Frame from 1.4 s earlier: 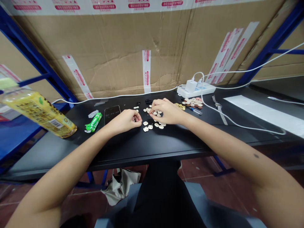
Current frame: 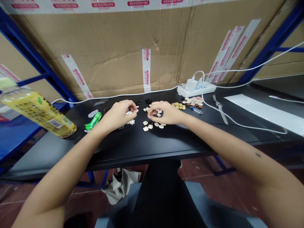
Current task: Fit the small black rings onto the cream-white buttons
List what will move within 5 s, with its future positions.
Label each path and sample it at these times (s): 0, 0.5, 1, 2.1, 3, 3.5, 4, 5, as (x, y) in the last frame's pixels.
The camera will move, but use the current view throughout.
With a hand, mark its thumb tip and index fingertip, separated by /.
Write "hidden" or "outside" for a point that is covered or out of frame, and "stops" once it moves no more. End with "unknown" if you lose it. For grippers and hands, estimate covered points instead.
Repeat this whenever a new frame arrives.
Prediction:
left hand: (136, 113)/(136, 113) (131, 123)/(130, 122) (132, 119)/(131, 122) (117, 105)/(118, 107) (149, 117)/(148, 116) (150, 119)/(147, 118) stops

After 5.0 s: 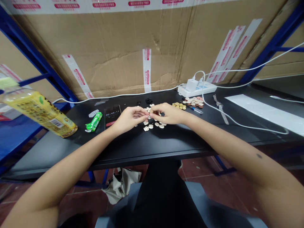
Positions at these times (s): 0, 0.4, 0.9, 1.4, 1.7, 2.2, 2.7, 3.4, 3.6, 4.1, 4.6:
cream-white button: hidden hidden (155, 119) (152, 113) (151, 114) (150, 113) (150, 114) (151, 113) (151, 112) (151, 112) (153, 113)
right hand: (151, 117)/(153, 120) (157, 115)/(155, 116) (155, 120)/(156, 119) (155, 117)/(151, 114) (153, 118)/(150, 115) (152, 118)/(149, 114) (152, 116)/(150, 114) (152, 115)/(149, 113) (152, 116)/(149, 113) (153, 118)/(149, 115) (153, 118)/(150, 111)

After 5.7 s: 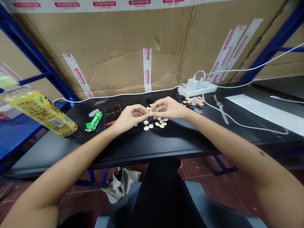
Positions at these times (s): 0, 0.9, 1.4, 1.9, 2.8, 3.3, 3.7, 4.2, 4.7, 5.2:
cream-white button: (151, 113) (151, 113) (150, 112) (149, 112) (150, 114) (149, 115) (146, 116) (141, 125) stops
left hand: (152, 118)/(148, 115) (152, 116)/(148, 113) (151, 114)/(148, 113) (151, 113)/(148, 115) (152, 116)/(148, 118) (151, 117)/(147, 118) (146, 116)/(144, 118) (142, 125)/(138, 127) (138, 118)/(137, 117) (141, 120)/(138, 119)
right hand: (151, 117)/(150, 113) (151, 116)/(150, 113) (151, 116)/(150, 112) (152, 116)/(151, 112) (151, 118)/(152, 116) (151, 119)/(152, 116) (153, 111)/(150, 110) (155, 110)/(153, 109) stops

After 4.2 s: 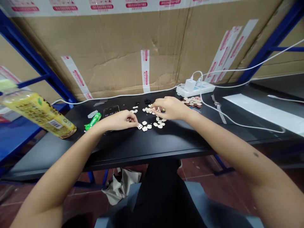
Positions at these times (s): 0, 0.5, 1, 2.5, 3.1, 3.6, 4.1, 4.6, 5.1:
cream-white button: hidden hidden hidden (150, 119) (151, 115) (147, 111) (150, 111) (145, 112) (145, 111)
left hand: (140, 125)/(137, 128) (136, 119)/(135, 118) (139, 121)/(136, 119) (146, 116)/(143, 115) (145, 115)/(144, 112) (146, 113)/(144, 113) (145, 114)/(144, 113) (148, 117)/(146, 115) (147, 115)/(145, 113)
right hand: (153, 111)/(152, 110) (154, 111)/(152, 111) (154, 112)/(151, 113) (152, 120)/(149, 119) (152, 117)/(151, 117) (150, 116)/(147, 115) (149, 110)/(146, 112) (145, 113)/(143, 112) (146, 113)/(144, 111)

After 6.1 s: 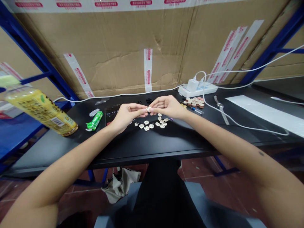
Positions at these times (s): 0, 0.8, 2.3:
left hand: (149, 111)/(148, 109) (151, 113)/(148, 112) (143, 125)/(145, 124)
right hand: (150, 114)/(149, 109) (150, 116)/(150, 112) (159, 104)/(158, 105)

